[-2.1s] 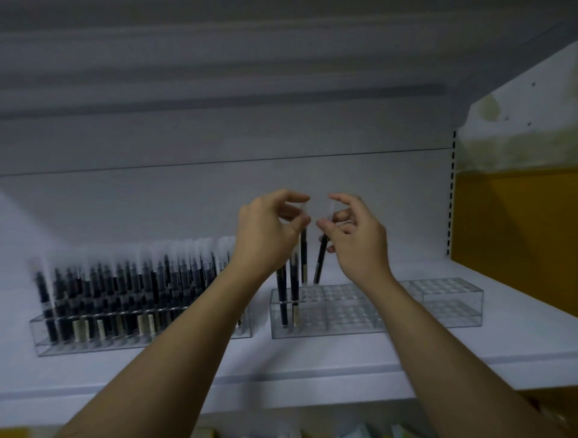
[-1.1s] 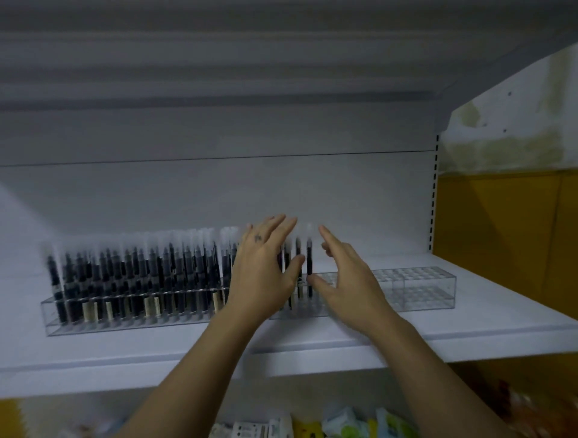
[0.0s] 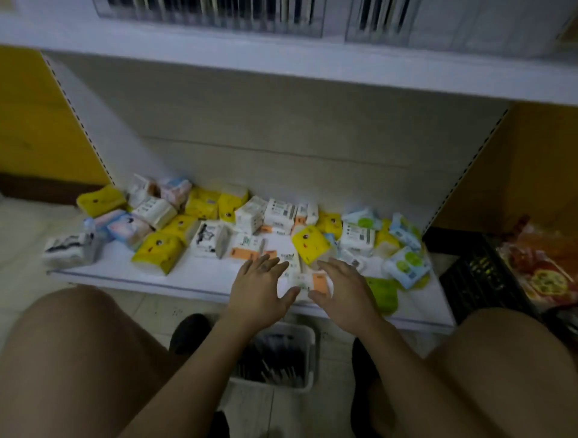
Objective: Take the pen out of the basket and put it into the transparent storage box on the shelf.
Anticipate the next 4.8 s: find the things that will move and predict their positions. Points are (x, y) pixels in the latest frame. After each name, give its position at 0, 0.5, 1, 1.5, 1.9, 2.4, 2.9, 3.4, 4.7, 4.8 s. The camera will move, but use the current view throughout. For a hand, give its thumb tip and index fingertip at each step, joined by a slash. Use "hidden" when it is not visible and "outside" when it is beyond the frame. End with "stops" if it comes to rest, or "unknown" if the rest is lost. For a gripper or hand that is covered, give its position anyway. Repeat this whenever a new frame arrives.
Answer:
black pen with cream end: hidden hidden hidden hidden (248, 345) (252, 335) (259, 335) (266, 318) (368, 148) (384, 105)
black pen with clear cap: hidden hidden hidden hidden hidden hidden hidden (288, 319) (398, 152) (411, 115)
left hand: (299, 285)/(287, 256) (267, 330)/(261, 322) (264, 358)/(262, 365) (255, 358)/(254, 361) (258, 345)/(258, 354) (253, 343)/(252, 333) (263, 328)/(265, 338) (269, 315)/(272, 320) (393, 107)/(400, 75) (412, 58)/(419, 18)
right hand: (307, 287)/(317, 257) (291, 337)/(297, 319) (283, 365)/(288, 367) (293, 372)/(294, 370) (291, 371)/(291, 374) (278, 367)/(280, 360) (280, 365)/(284, 375) (281, 334)/(288, 313) (396, 114)/(420, 68) (411, 77)/(440, 16)

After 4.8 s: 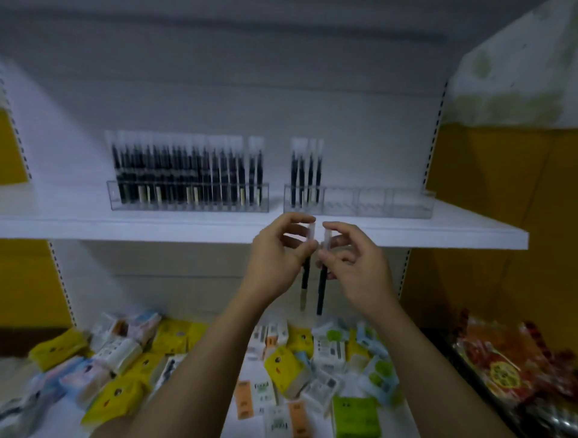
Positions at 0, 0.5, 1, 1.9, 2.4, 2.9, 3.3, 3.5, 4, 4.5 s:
black pen with cream end: (306, 266) (314, 175) (316, 141) (312, 147) (313, 150) (312, 164) stops
black pen with clear cap: (323, 271) (337, 179) (332, 145) (322, 162) (322, 169) stops
left hand: (316, 240)/(315, 222) (324, 145)/(324, 127) (324, 113)/(321, 99) (320, 119)/(318, 106) (319, 118)/(319, 111) (314, 138)/(313, 128) (308, 140)/(308, 126) (310, 143)/(308, 126) (318, 134)/(316, 129) (316, 146)/(314, 137)
right hand: (319, 249)/(323, 226) (337, 152)/(343, 128) (332, 118)/(340, 103) (327, 154)/(321, 121) (323, 161)/(319, 129) (326, 172)/(324, 130) stops

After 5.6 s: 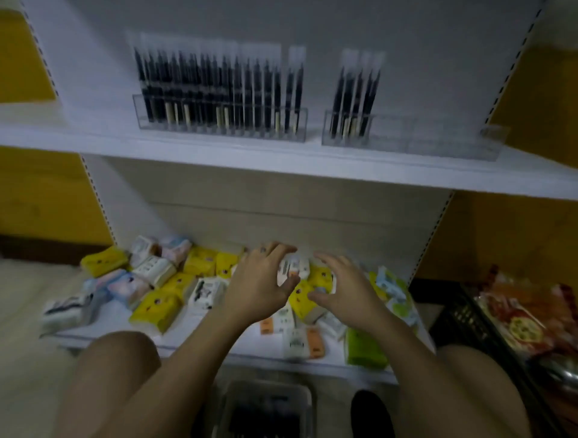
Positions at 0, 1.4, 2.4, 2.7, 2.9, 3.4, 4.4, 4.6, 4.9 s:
black pen with clear cap: hidden hidden (247, 431) (249, 427) (255, 430) (252, 385) (306, 278) (323, 246) (356, 183)
black pen with cream end: hidden hidden hidden hidden hidden (289, 400) (333, 274) (349, 244) (379, 184)
left hand: (300, 274)/(295, 247) (275, 430)/(272, 429) (254, 435)/(245, 396) (257, 415)/(245, 396) (256, 404)/(248, 397) (259, 368)/(258, 367) (316, 252)/(315, 247) (335, 215)/(332, 191) (374, 141)/(379, 122)
right hand: (306, 289)/(313, 248) (285, 431)/(288, 426) outside outside/(274, 435) (269, 422)/(273, 434) (289, 411)/(282, 401) (329, 263)/(330, 260) (338, 225)/(349, 218) (373, 152)/(393, 108)

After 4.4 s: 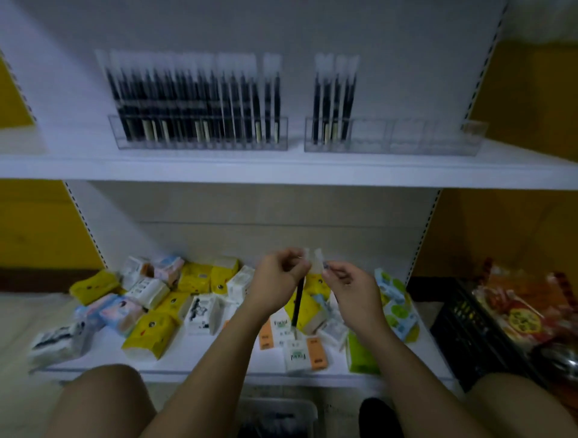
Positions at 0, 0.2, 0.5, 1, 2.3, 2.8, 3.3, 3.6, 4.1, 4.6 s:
black pen with clear cap: (300, 287) (313, 254) (340, 189) (352, 105) (341, 86) (337, 98) (336, 99) (336, 99) (336, 99) hidden
black pen with cream end: (327, 281) (339, 250) (363, 188) (381, 103) (353, 87) (348, 96) (345, 99) (345, 99) (345, 99) hidden
left hand: (307, 260)/(307, 256) (322, 222)/(318, 197) (354, 146)/(357, 127) (366, 60)/(367, 34) (354, 55)/(350, 39) (345, 67)/(342, 54) (338, 84)/(336, 61) (325, 144)/(321, 121) (294, 274)/(283, 252) (277, 358)/(264, 332)
right hand: (321, 271)/(322, 267) (326, 232)/(336, 224) (354, 157)/(369, 111) (385, 64)/(401, 25) (355, 83)/(358, 32) (352, 86)/(350, 45) (358, 100)/(365, 48) (342, 152)/(348, 109) (308, 270)/(313, 240) (291, 363)/(295, 335)

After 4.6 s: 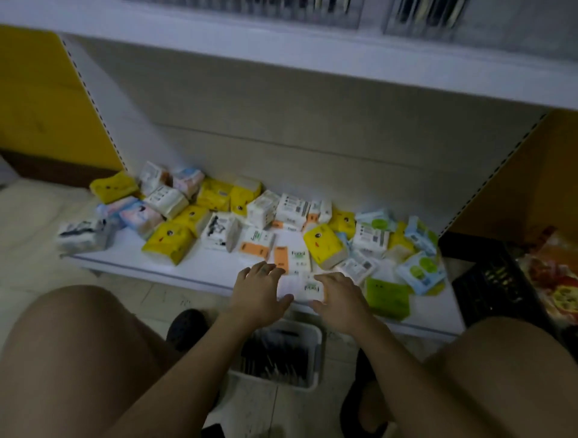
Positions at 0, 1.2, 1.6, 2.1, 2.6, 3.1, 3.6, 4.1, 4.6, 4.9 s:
black pen with clear cap: hidden hidden hidden (268, 352) (269, 346) (276, 341) (292, 308) (324, 275) (398, 189) (458, 94)
black pen with clear cap: hidden hidden hidden hidden hidden hidden (321, 307) (358, 281) (431, 207) (512, 108)
left hand: (294, 292)/(283, 264) (287, 368)/(286, 367) (277, 360)/(274, 365) (264, 350)/(271, 349) (267, 337)/(274, 346) (280, 328)/(281, 346) (296, 296)/(297, 303) (336, 252)/(337, 255) (437, 152)/(452, 125) (556, 2)/outside
right hand: (307, 298)/(315, 272) (309, 365)/(309, 368) (297, 365)/(297, 369) (283, 368)/(290, 368) (282, 368)/(288, 368) (304, 369)/(302, 367) (320, 315)/(317, 328) (352, 275)/(363, 264) (448, 168)/(482, 129) (572, 18)/outside

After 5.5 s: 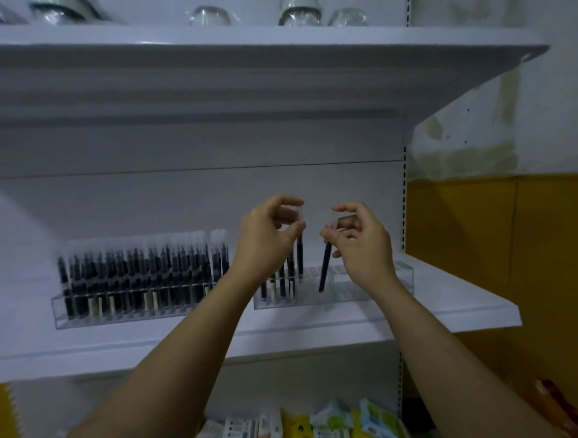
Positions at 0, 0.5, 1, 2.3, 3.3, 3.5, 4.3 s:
black pen with clear cap: (300, 246) (302, 232) (300, 240) (303, 260) (303, 260) (303, 260) hidden
black pen with clear cap: (327, 256) (314, 235) (313, 244) (311, 260) (311, 260) (311, 260) hidden
left hand: (305, 220)/(304, 202) (307, 205)/(305, 192) (306, 214)/(306, 202) (291, 253)/(287, 226) outside outside outside
right hand: (322, 225)/(332, 209) (310, 204)/(320, 190) (307, 218)/(317, 206) (309, 254)/(312, 217) outside outside outside

